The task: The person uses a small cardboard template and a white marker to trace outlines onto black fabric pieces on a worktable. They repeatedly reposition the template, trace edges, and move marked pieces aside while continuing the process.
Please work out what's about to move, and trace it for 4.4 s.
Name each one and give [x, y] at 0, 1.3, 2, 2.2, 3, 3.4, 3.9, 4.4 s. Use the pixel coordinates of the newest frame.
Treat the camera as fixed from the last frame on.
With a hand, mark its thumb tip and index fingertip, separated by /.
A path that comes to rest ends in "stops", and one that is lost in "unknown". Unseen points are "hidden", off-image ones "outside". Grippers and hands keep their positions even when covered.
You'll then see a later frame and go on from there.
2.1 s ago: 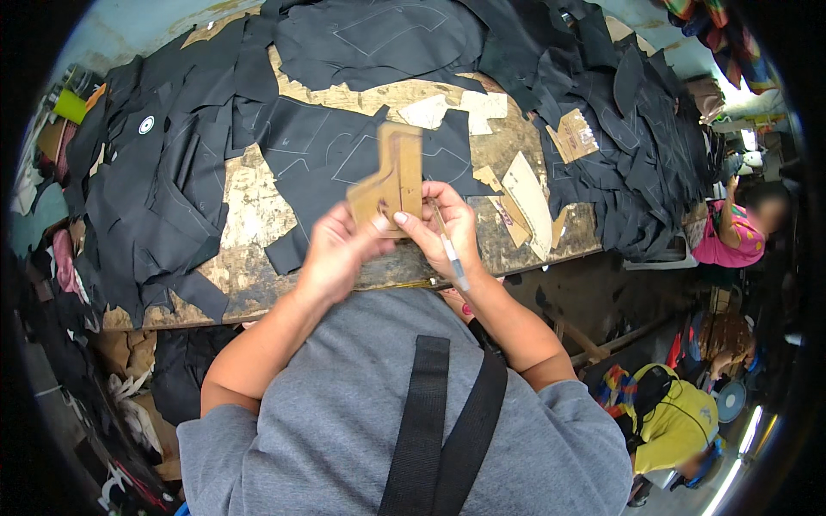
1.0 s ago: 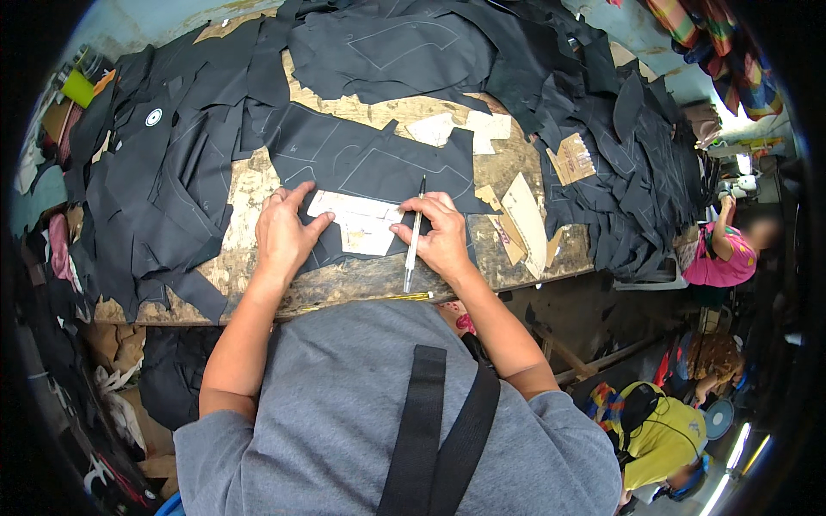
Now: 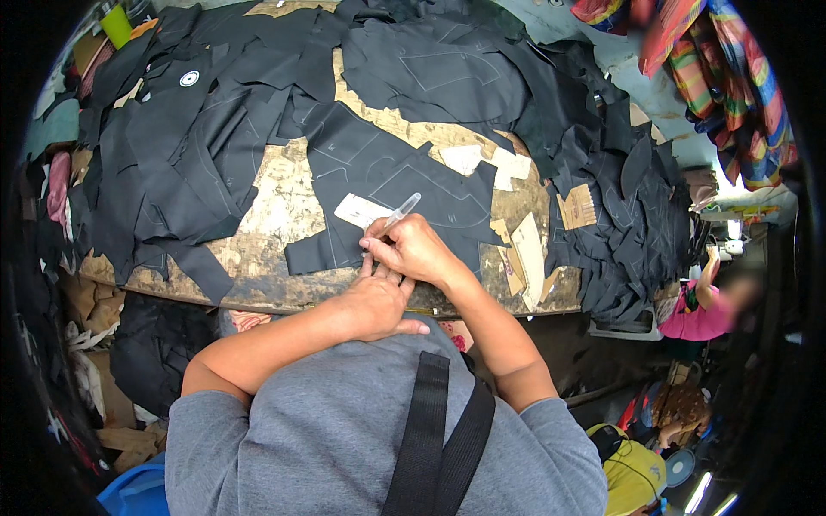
L-shaped cardboard template: [368, 217] [358, 216] [379, 220] [375, 216] [391, 233] [394, 231] [347, 220] [294, 212]
white marker pen: [398, 215] [390, 178] [473, 233] [455, 244] [448, 278] [414, 279] [444, 275] [440, 273]
left hand: [426, 331]/[410, 268] [426, 332]/[406, 265] [415, 278]/[406, 229] [406, 246]/[405, 207] [386, 239]/[409, 204] [381, 230]/[408, 203] [345, 237]/[321, 197] [299, 227]/[266, 206]
right hand: [365, 242]/[378, 245] [354, 183]/[359, 195] [440, 221]/[440, 224] [430, 229]/[435, 229] [401, 269]/[405, 265] [375, 268]/[380, 264] [401, 260]/[404, 258] [402, 260]/[405, 258]

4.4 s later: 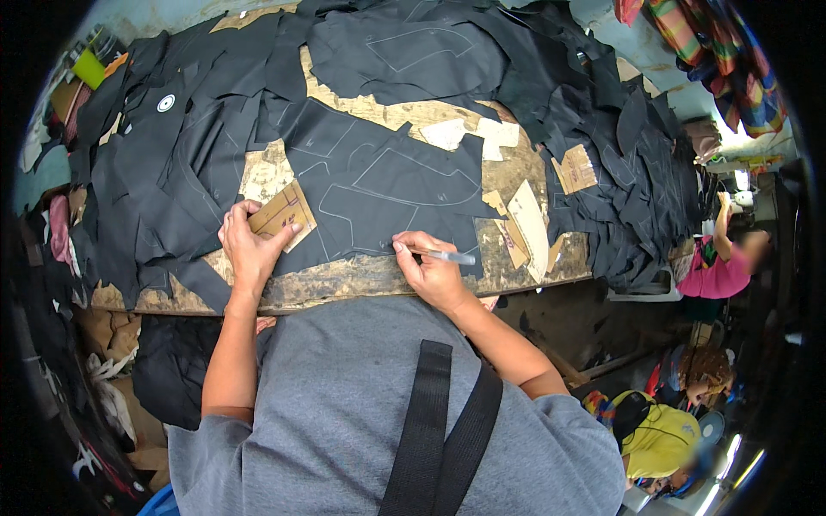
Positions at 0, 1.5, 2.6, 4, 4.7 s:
L-shaped cardboard template: [284, 213] [268, 217] [277, 224] [278, 224] [287, 230]
white marker pen: [436, 254] [429, 190] [554, 163] [632, 160] [482, 108]
large angular black fabric piece: [378, 181] [365, 187] [453, 197] hidden hidden
black sole-shaped piece: [631, 126] [631, 126] [631, 126] [630, 128] [591, 168]
left hand: [291, 227]/[256, 212] [267, 216]/[248, 207] [277, 222]/[257, 214] [280, 222]/[257, 212] [286, 230]/[264, 218]
right hand: [396, 246]/[399, 243] [424, 186]/[437, 167] [511, 170]/[516, 134] [617, 150]/[631, 155] [479, 86]/[494, 85]

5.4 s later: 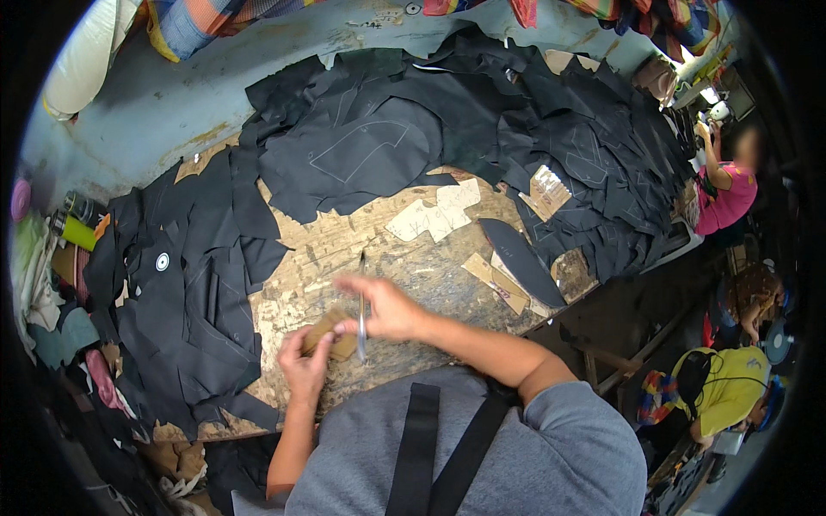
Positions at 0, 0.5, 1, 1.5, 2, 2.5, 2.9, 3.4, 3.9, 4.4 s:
L-shaped cardboard template: [330, 333] [555, 181] [549, 191] stops
white marker pen: [363, 310] [573, 202] [389, 283] [462, 259] [516, 288] [523, 283] [503, 301] [488, 259] [469, 204] [431, 289]
rounded black fabric piece: [351, 157] [351, 157] [341, 160] [383, 253] [377, 269] [380, 271] [374, 261] [375, 269] [359, 297] [345, 297]
black sole-shaped piece: [520, 261] [520, 261] [520, 261] [520, 261] [508, 247] [524, 238] [516, 259] [514, 267] stops
narrow cardboard strip template: [494, 283] [494, 283] [494, 283] [494, 283] [494, 283] [494, 283] [494, 283] [471, 236] [459, 197] [389, 286]
small white paper template: [410, 222] [410, 222] [366, 257] hidden hidden hidden hidden hidden hidden hidden
notched white paper template: [453, 206] [453, 206] [416, 224] hidden hidden hidden hidden hidden hidden hidden
left hand: [328, 336]/[314, 328] [381, 236]/[363, 211] [351, 173]/[351, 176] [380, 268]/[373, 266] [419, 310]/[412, 253] [444, 233]/[444, 223] [507, 220]/[501, 182] [461, 257]/[453, 218] [370, 315]/[339, 283] [416, 385]/[412, 366]
right hand: [340, 325]/[336, 288] [559, 186]/[585, 176] [368, 304]/[374, 261] [441, 251]/[437, 230] [495, 293]/[518, 253] [524, 271]/[524, 246] [495, 291]/[503, 276] [473, 250]/[488, 235] [467, 214]/[473, 198] [399, 288]/[387, 272]

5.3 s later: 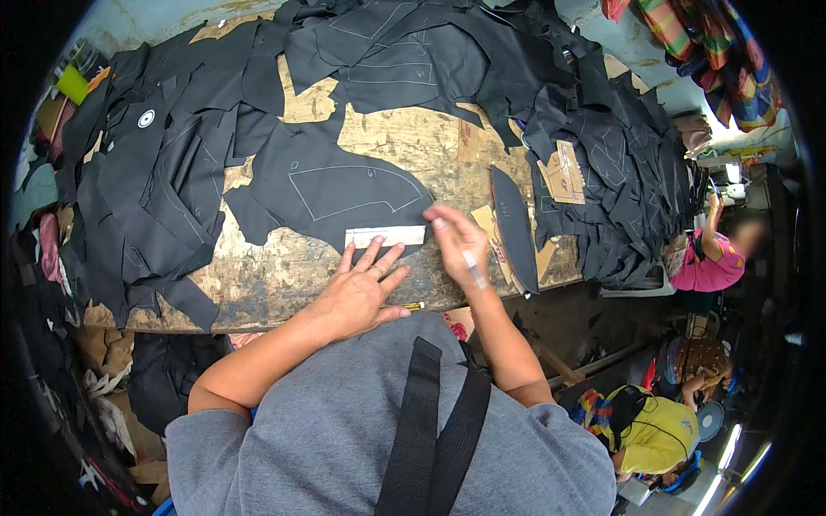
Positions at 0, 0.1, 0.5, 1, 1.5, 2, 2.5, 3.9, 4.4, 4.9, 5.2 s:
white marker pen: [470, 261] [494, 214] [408, 220] [378, 219] [466, 212] [450, 246] [395, 257] [439, 227] [493, 236] [437, 207] [417, 177]
rounded black fabric piece: [336, 196] [336, 196] [336, 196] [336, 196] [336, 196] [336, 196] [336, 196] [330, 194] [382, 211] stops
narrow cardboard strip template: [385, 236] [385, 236] [382, 236] [384, 234] [384, 234] [397, 233] [388, 235] [337, 284] [328, 281] [364, 201] [353, 175]
left hand: [407, 315]/[401, 267] [408, 317]/[402, 268] [408, 319]/[398, 270] [406, 320]/[396, 271] [403, 306]/[399, 253] [409, 256]/[401, 232] [415, 201]/[392, 231] [318, 294]/[327, 277] [315, 284]/[316, 270] [360, 239]/[353, 211] [394, 250]/[379, 195]
right hand: [430, 222]/[432, 205] [469, 200]/[464, 188] [363, 239]/[363, 234] [349, 233]/[353, 235] [423, 216]/[424, 218] [428, 227]/[432, 226] [357, 257]/[360, 251] [427, 195]/[433, 189] [468, 235]/[488, 210] [399, 197]/[408, 180] [389, 162]/[391, 150]

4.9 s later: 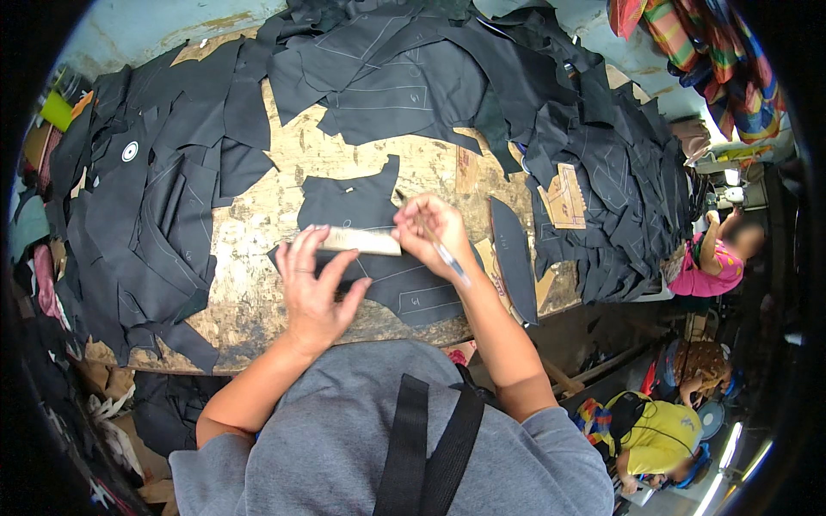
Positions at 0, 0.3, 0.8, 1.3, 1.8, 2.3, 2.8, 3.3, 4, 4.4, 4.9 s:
white marker pen: [435, 244] [414, 209] [398, 180] [340, 182] [421, 167] [424, 179] [358, 213] [458, 196] [384, 209] [414, 227] [418, 248]
narrow cardboard strip template: [359, 241] [347, 209] [339, 210] [334, 212] [346, 208] [359, 209] [350, 208] [365, 205] [316, 272] [313, 283] [254, 275]
left hand: [356, 281]/[348, 254] [391, 286]/[375, 229] [395, 282]/[375, 222] [397, 286]/[377, 227] [390, 281]/[377, 223] [383, 193]/[372, 175] [382, 166]/[364, 204] [387, 194]/[374, 189] [344, 311]/[343, 275] [327, 298]/[319, 273] [266, 279]/[247, 261]
right hand: [395, 234]/[404, 216] [384, 193]/[386, 182] [354, 197]/[350, 192] [312, 206]/[321, 210] [383, 182]/[388, 184] [394, 193]/[398, 196] [320, 221]/[324, 215] [427, 189]/[426, 191] [342, 213]/[345, 213] [414, 204]/[423, 195] [414, 243]/[428, 217]

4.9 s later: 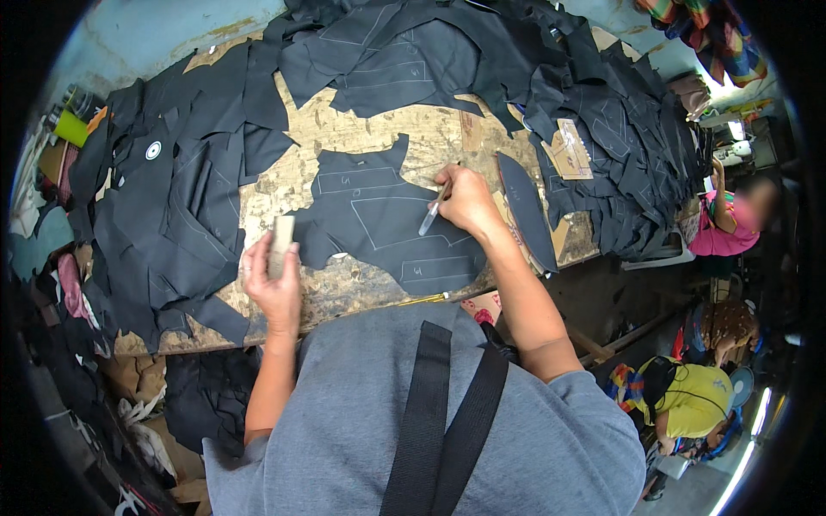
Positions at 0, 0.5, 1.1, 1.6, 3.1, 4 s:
white marker pen: [435, 209] [439, 188] [689, 124] [417, 84] [518, 174] [476, 135]
rounded black fabric piece: [387, 222] [410, 213] [674, 109] hidden hidden hidden
narrow cardboard strip template: [281, 245] [276, 240] [302, 211] [338, 172] hidden [300, 157]
black fabric piece with strip outlines: [387, 81] [387, 81] [387, 81] [391, 84] [419, 152] [365, 229]
left hand: [293, 249]/[274, 233] [280, 251]/[268, 239] [304, 221]/[296, 207] [332, 189]/[332, 176] [344, 263]/[332, 230] [315, 218]/[306, 212]
right hand: [430, 204]/[440, 179] [438, 174]/[427, 163] [688, 102]/[692, 105] [410, 86]/[435, 76] [478, 150]/[507, 138] [472, 139]/[485, 127]

